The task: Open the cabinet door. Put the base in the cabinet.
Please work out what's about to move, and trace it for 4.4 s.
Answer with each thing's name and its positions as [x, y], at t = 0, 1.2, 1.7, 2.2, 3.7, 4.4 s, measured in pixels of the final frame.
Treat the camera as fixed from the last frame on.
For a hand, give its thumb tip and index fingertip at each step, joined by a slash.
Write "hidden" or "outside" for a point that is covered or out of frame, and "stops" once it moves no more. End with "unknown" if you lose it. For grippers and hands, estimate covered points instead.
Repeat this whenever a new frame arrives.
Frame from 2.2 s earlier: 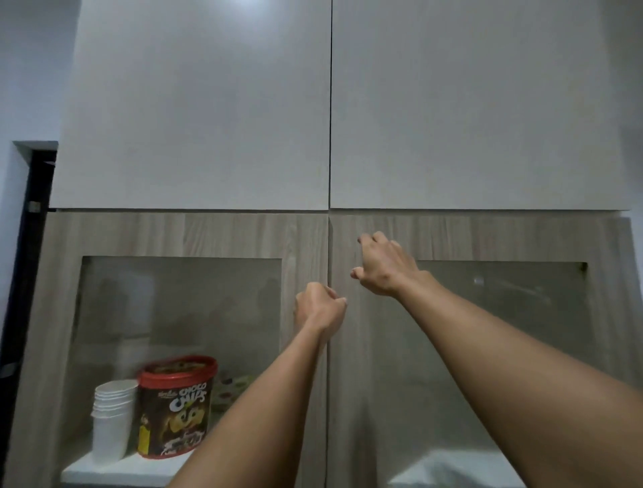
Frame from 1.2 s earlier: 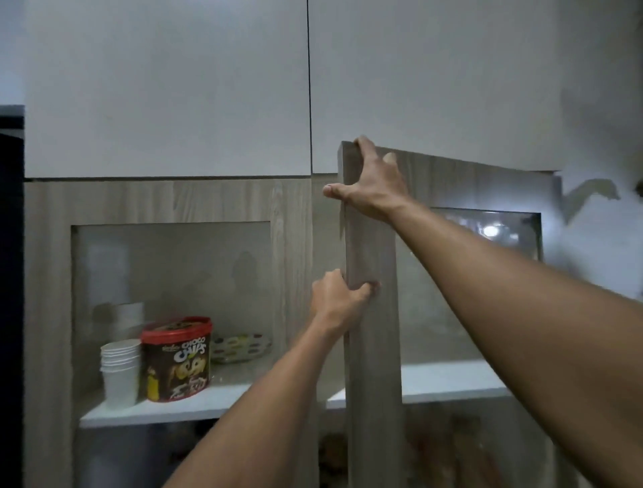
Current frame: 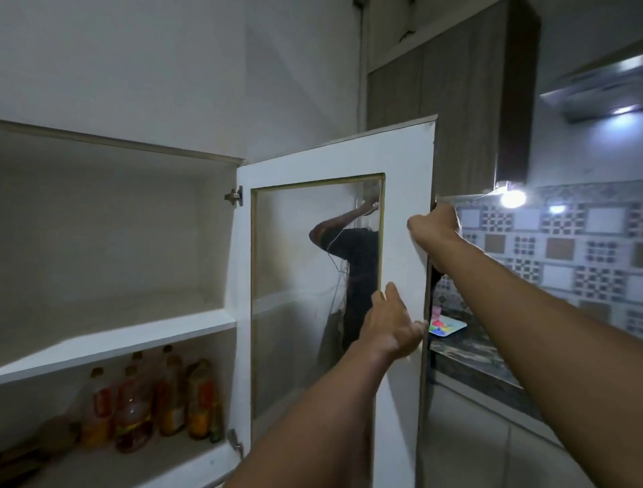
wood-framed glass cabinet door: [327, 322] [314, 338] stops
left hand: [427, 320]/[396, 287] [198, 283]/[168, 243] outside unknown
right hand: [411, 222]/[418, 214] [229, 242]/[244, 213] outside outside outside outside

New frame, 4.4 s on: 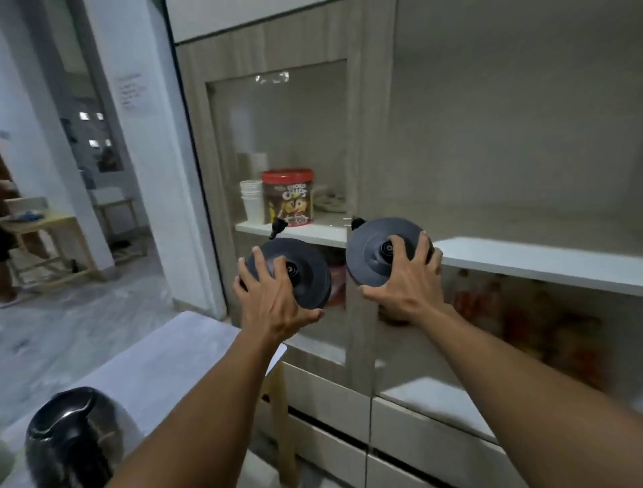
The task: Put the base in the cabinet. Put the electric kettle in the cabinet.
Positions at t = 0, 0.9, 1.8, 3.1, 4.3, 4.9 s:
round black kettle base: [289, 274] [504, 208] [492, 214] [492, 224] stops
round black kettle base: [388, 252] [611, 209] [556, 217] [560, 228] stops
steel electric kettle: [78, 443] [78, 443] [78, 443] [78, 443] [78, 443] outside
steel electric kettle: [87, 430] [87, 430] [87, 430] [87, 430] [87, 430] [72, 445]
left hand: [326, 309]/[281, 257] [528, 238]/[484, 199] [513, 231]/[477, 206] [423, 228]/[392, 190] outside outside
right hand: [361, 286]/[391, 238] [565, 237]/[614, 205] [526, 226]/[554, 218] [438, 233]/[458, 203] [42, 474]/[86, 421] [50, 453]/[80, 454]

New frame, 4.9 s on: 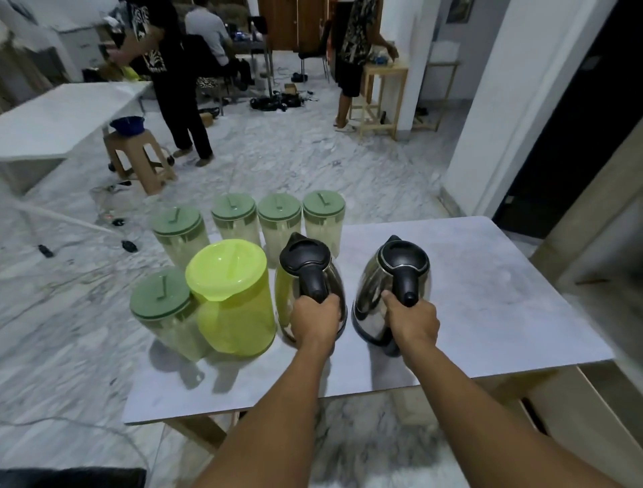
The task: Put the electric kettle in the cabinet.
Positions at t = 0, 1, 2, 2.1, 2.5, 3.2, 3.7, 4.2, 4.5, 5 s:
steel electric kettle: [310, 287] outside hidden hidden hidden hidden hidden hidden hidden hidden
left hand: [333, 300]/[332, 308] outside unknown

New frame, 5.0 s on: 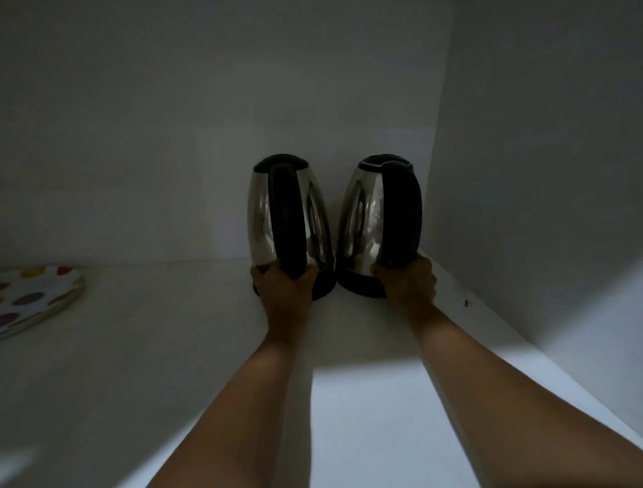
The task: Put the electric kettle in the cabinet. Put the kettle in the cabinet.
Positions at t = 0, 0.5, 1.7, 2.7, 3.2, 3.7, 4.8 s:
steel electric kettle: [289, 224] [286, 222] hidden hidden hidden hidden [304, 222]
left hand: [317, 265]/[303, 274] [316, 277]/[281, 273] unknown

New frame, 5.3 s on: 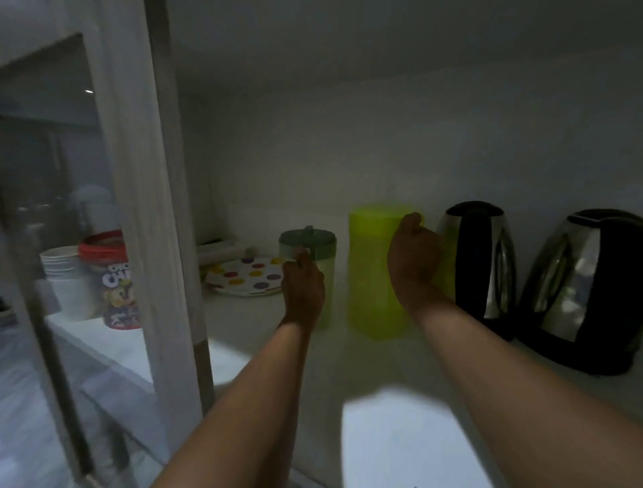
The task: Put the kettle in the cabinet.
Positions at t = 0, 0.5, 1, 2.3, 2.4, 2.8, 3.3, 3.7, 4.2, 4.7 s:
large lime-yellow pitcher: [382, 272] [374, 246] [375, 244] [352, 259] stops
small green-lidded pitcher: [308, 277] [320, 251] [323, 248] [310, 251] stops
left hand: [301, 250]/[311, 272] [315, 230]/[324, 247] [314, 227]/[296, 249] unknown
right hand: [419, 214]/[406, 234] [405, 202]/[395, 223] [404, 202]/[412, 221] unknown

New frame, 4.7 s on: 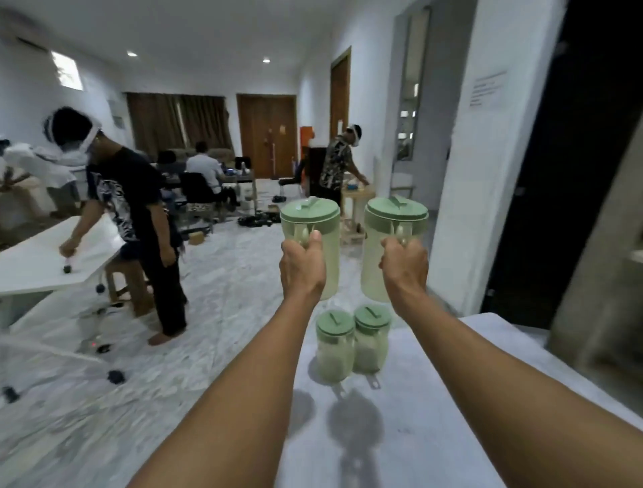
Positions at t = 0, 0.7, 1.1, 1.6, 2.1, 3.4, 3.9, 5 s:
small green-lidded pitcher: [310, 247] outside hidden outside outside outside outside hidden
small green-lidded pitcher: [394, 248] hidden hidden hidden outside outside outside hidden
left hand: [312, 229]/[305, 244] outside unknown

